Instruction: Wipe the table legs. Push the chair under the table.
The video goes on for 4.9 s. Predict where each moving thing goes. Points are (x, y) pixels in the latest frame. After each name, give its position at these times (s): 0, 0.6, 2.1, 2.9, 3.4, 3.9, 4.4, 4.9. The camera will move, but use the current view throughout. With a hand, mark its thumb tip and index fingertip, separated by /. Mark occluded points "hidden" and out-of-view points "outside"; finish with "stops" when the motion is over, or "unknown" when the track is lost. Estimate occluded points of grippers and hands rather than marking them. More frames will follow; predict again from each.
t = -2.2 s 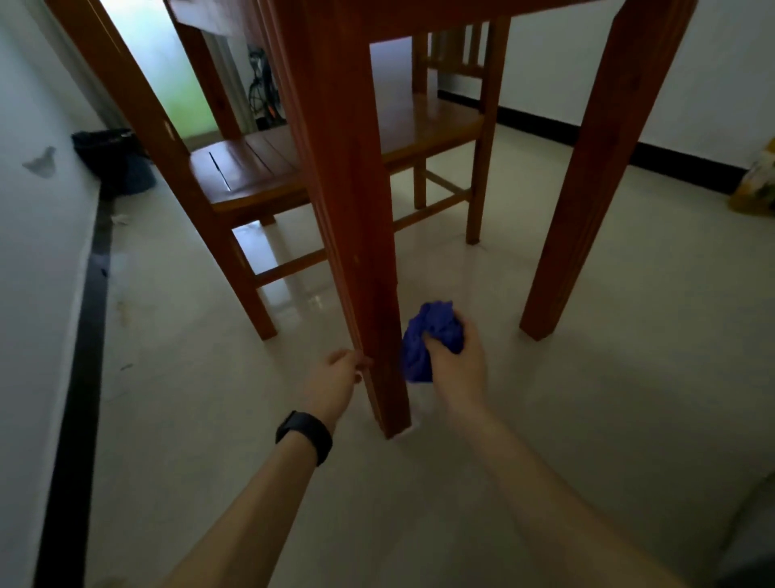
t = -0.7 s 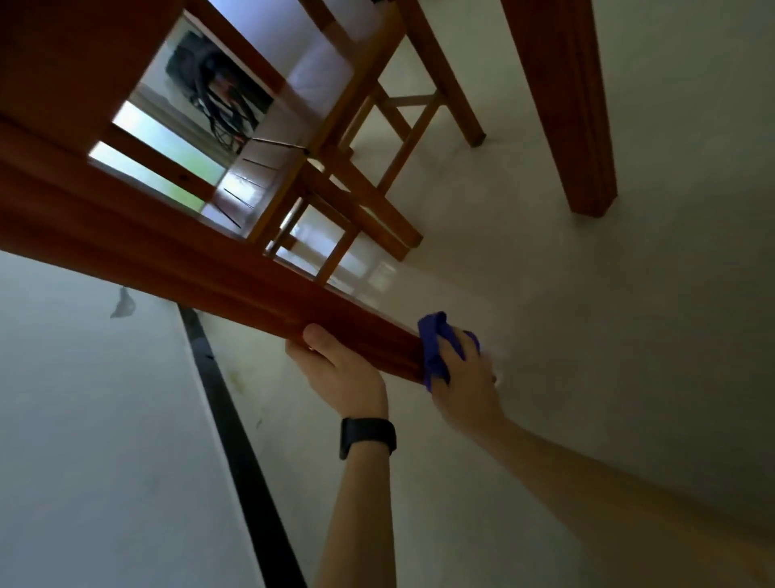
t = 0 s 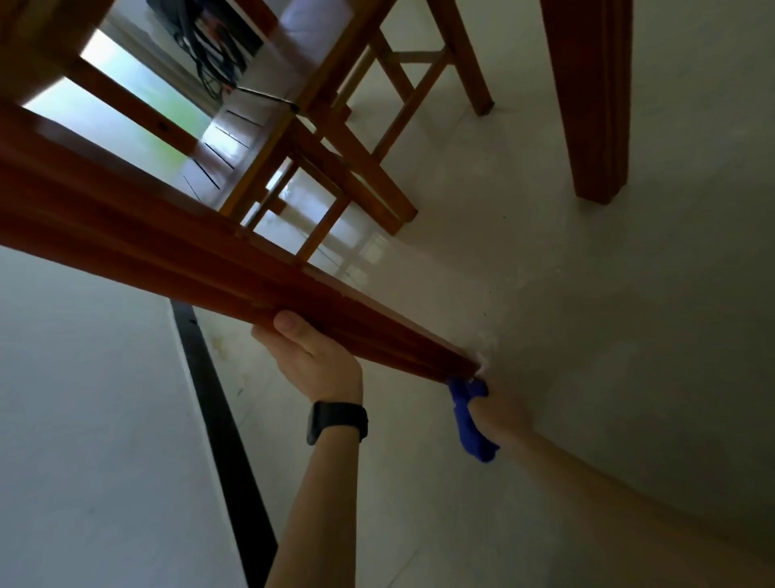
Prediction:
blue cleaning cloth: (470, 418) (452, 339) (454, 411) (282, 307) (360, 338) (482, 422) outside hidden
left hand: (277, 316)/(273, 289) (275, 312)/(268, 290) (403, 393)/(404, 386) (262, 338)/(255, 321) (342, 358)/(328, 338) (440, 407)/(441, 384) outside unknown
right hand: (477, 398)/(473, 390) (445, 321)/(431, 286) (416, 426)/(433, 390) (308, 323)/(301, 290) (323, 332)/(316, 282) (346, 339)/(342, 286) outside unknown

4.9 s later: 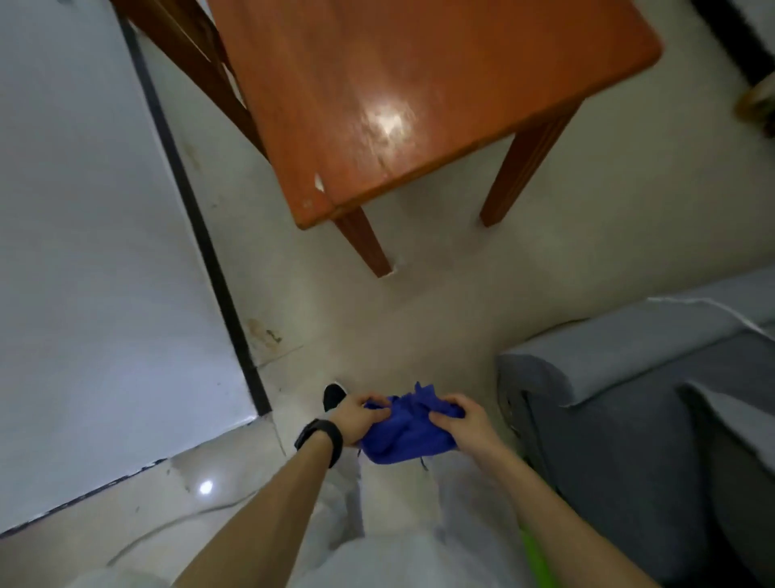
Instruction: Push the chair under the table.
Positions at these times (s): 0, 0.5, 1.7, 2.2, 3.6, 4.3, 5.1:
blue cleaning cloth: (409, 428) (409, 313) (345, 133) (359, 136) stops
wooden slat-back chair: (200, 55) (200, 55) (200, 55) (200, 55) outside outside outside
left hand: (390, 412)/(390, 410) (372, 265)/(390, 274) (235, 34)/(248, 13) outside outside outside outside
right hand: (428, 418)/(433, 409) (391, 309)/(390, 269) (302, 36)/(315, 23) outside outside outside outside

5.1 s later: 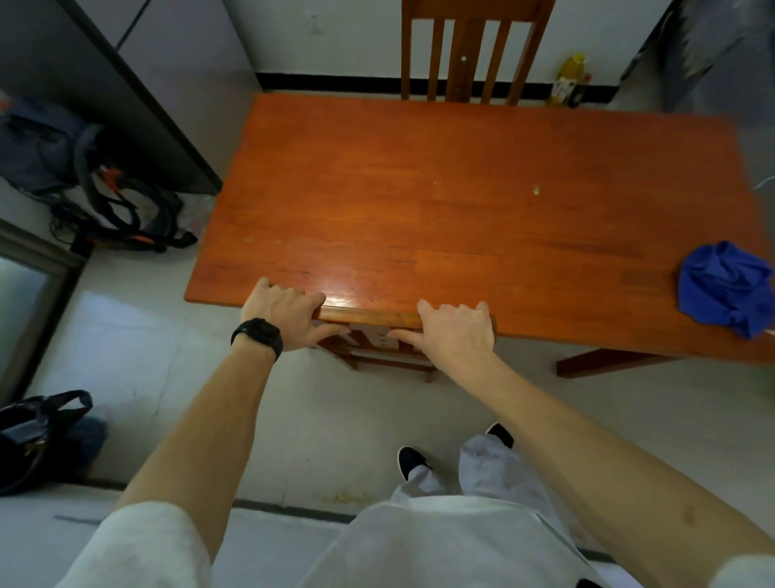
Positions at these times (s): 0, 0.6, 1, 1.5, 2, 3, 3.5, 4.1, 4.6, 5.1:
wooden slat-back chair: (373, 333) (373, 337) (352, 334) (329, 326) (310, 335) stops
left hand: (349, 324)/(316, 310) (338, 326)/(302, 313) (309, 324)/(274, 315) (281, 313)/(257, 299) (449, 313)/(431, 304) outside outside outside outside outside
right hand: (390, 333)/(432, 320) (416, 353)/(451, 338) (381, 333)/(413, 319) (366, 323)/(383, 303) (528, 351)/(514, 334) outside outside outside outside outside

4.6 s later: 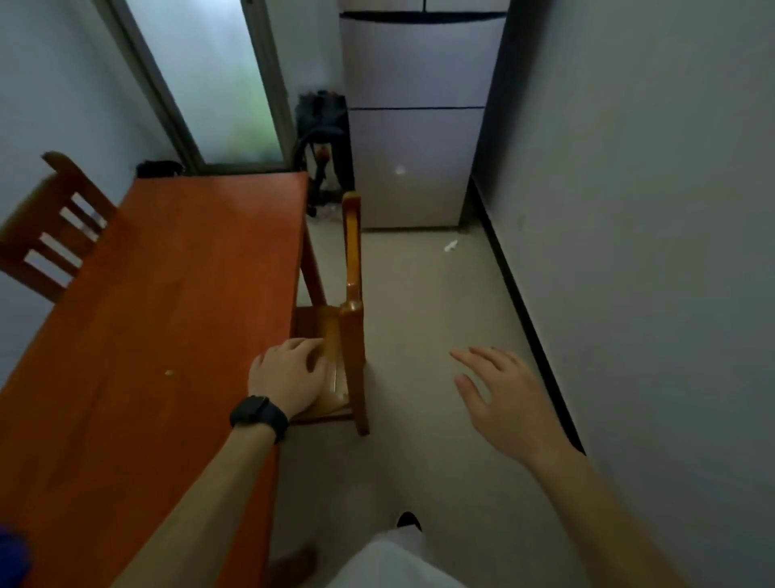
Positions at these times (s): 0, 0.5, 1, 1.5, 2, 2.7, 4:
wooden slat-back chair: (341, 327) (341, 327) (335, 316) (337, 352) (333, 414) (291, 441) (293, 411)
left hand: (326, 355)/(323, 339) (328, 253)/(316, 253) (358, 271)/(333, 268) (372, 313)/(344, 289) (356, 383)/(323, 356) (277, 430)/(243, 399) (296, 390)/(254, 377)
right hand: (462, 376)/(456, 353) (374, 235)/(357, 215) (373, 225)/(345, 209) (374, 257)/(360, 249) (358, 311)/(342, 304) (288, 340)/(272, 333) (319, 342)/(273, 326)

